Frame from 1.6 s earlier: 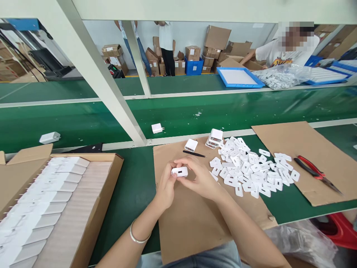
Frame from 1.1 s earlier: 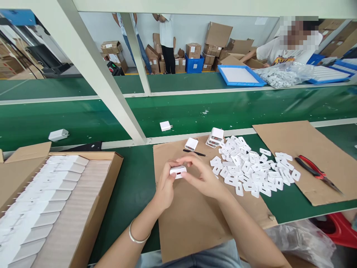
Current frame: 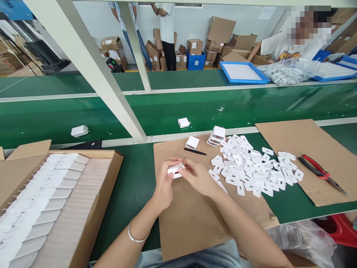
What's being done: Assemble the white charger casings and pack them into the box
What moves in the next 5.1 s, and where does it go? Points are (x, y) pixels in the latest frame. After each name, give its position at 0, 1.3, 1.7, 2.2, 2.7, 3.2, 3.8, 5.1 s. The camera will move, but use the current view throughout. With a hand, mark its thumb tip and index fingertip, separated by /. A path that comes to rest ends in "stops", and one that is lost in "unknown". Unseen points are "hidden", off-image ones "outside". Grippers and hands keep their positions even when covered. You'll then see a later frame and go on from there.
white charger casing: (176, 170) (178, 168) (180, 167) (179, 170) (178, 170) (177, 170) (176, 170) (180, 161)
white slotted cover plate: (176, 173) (177, 171) (180, 170) (179, 173) (178, 175) (177, 176) (177, 174) (179, 165)
left hand: (171, 170)/(179, 165) (168, 162)/(182, 162) (174, 167)/(184, 161) (176, 170)/(184, 162) (175, 174)/(184, 165) (174, 173)/(183, 167) (173, 169)/(181, 166) (171, 160)/(179, 154)
right hand: (178, 168)/(187, 175) (179, 168)/(190, 171) (181, 166)/(191, 171) (180, 169)/(190, 173) (178, 174)/(189, 172) (176, 178)/(189, 174) (187, 162)/(188, 173) (181, 163)/(190, 166)

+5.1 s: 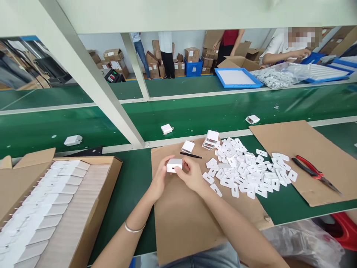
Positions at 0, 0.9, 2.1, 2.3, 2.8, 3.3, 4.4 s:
white charger casing: (175, 165) (201, 147) (177, 163) (177, 164) (178, 164) stops
white charger casing: (167, 129) (186, 143) stops
white slotted cover plate: (174, 168) (197, 149) (176, 166) (176, 167) (177, 169) (179, 167) (177, 170)
left hand: (165, 164)/(174, 158) (186, 147)/(183, 138) (172, 163)/(179, 161) (172, 164)/(179, 161) (174, 166)/(182, 162) (177, 166)/(184, 161) (171, 166)/(180, 164)
right hand: (175, 167)/(184, 170) (200, 147)/(201, 156) (174, 170)/(184, 170) (174, 170)/(184, 170) (176, 169)/(185, 170) (179, 164)/(184, 169) (178, 168)/(187, 171)

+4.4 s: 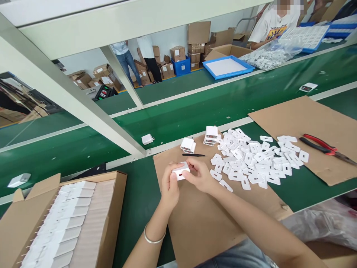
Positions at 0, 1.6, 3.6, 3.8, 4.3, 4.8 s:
white charger casing: (181, 171) (179, 165) (143, 164) stops
white charger casing: (188, 144) (188, 144) (168, 160) (172, 162) (172, 166) (176, 175)
white slotted cover plate: (181, 174) (194, 154) (186, 165) (186, 166) (185, 166) hidden
white slotted cover plate: hidden hidden hidden hidden (192, 164) (179, 174)
left hand: (174, 172)/(183, 168) (168, 163)/(180, 164) (171, 157)/(165, 156) (172, 159)/(165, 161) (172, 164)/(169, 167) (170, 175)/(177, 173)
right hand: (181, 172)/(191, 173) (190, 157)/(187, 151) (183, 168)/(185, 165) (185, 173)/(186, 164) (193, 167)/(194, 163) (179, 177)/(176, 173)

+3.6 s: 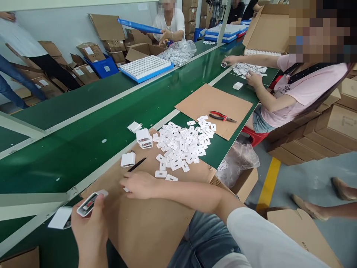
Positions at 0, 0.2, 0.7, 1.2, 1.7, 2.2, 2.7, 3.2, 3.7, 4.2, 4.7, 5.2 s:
white charger casing: (89, 204) (96, 203) (97, 208) (92, 224) (84, 234) (85, 232) (91, 229) (92, 228) (89, 230) (94, 228) (94, 228) (91, 231)
white slotted cover plate: hidden hidden (134, 184) (112, 210) (108, 220) (108, 219) (112, 218) (112, 217) (112, 218) (115, 216) (114, 217) (114, 219)
left hand: (102, 193)/(94, 195) (103, 196)/(97, 202) (106, 201)/(105, 205) (97, 221)/(113, 208) (97, 229)/(108, 211) (96, 230)/(107, 212) (104, 228)/(110, 209) (101, 229)/(112, 208) (103, 226)/(111, 209) (107, 225)/(113, 209) (111, 223)/(112, 210) (105, 228)/(111, 211)
right hand: (125, 195)/(127, 189) (130, 198)/(129, 187) (137, 187)/(138, 181) (112, 215)/(105, 213) (114, 206)/(109, 202) (115, 203)/(120, 204) (107, 214)/(121, 211) (109, 214)/(128, 207) (112, 201)/(129, 206) (113, 205)/(129, 207) (109, 214)/(127, 208) (116, 202)/(125, 210)

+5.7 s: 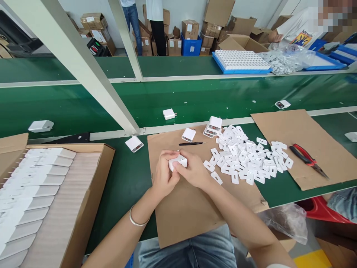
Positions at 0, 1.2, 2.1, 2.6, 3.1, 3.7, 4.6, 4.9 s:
white charger casing: (177, 162) (176, 155) (177, 159) (177, 159) (176, 159) (177, 155) (163, 147) (162, 148)
white slotted cover plate: (178, 164) (176, 156) (176, 161) (177, 162) (176, 161) (177, 156) (166, 152) hidden
left hand: (177, 166)/(178, 158) (173, 154)/(180, 152) (173, 159)/(182, 153) (175, 163)/(183, 153) (170, 155)/(182, 153) (172, 154)/(181, 149) (163, 155)/(163, 143) (161, 147)/(157, 131)
right hand: (173, 162)/(179, 164) (177, 155)/(185, 163) (177, 157)/(186, 161) (178, 156)/(186, 160) (177, 156)/(186, 160) (177, 154)/(182, 160) (199, 145)/(198, 142) (211, 152)/(213, 146)

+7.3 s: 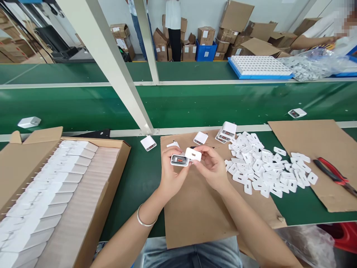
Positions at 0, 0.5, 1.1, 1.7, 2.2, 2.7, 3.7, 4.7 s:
white charger casing: (180, 160) (185, 159) (183, 161) (190, 160) (190, 162) (191, 162) (193, 166) (195, 167)
white slotted cover plate: (194, 154) (186, 159) (183, 163) (190, 163) (189, 168) (190, 167) (193, 178) (194, 177)
left hand: (190, 162)/(180, 153) (188, 168)/(185, 154) (180, 162)/(184, 156) (189, 163)/(193, 154) (188, 165)/(196, 156) (189, 164)/(195, 157) (193, 175)/(190, 166) (196, 178)/(189, 169)
right hand: (194, 161)/(195, 152) (189, 166)/(186, 157) (189, 158)/(189, 163) (192, 160)/(198, 164) (190, 164)/(200, 167) (188, 168)/(198, 167) (192, 173)/(204, 169) (192, 176)/(205, 167)

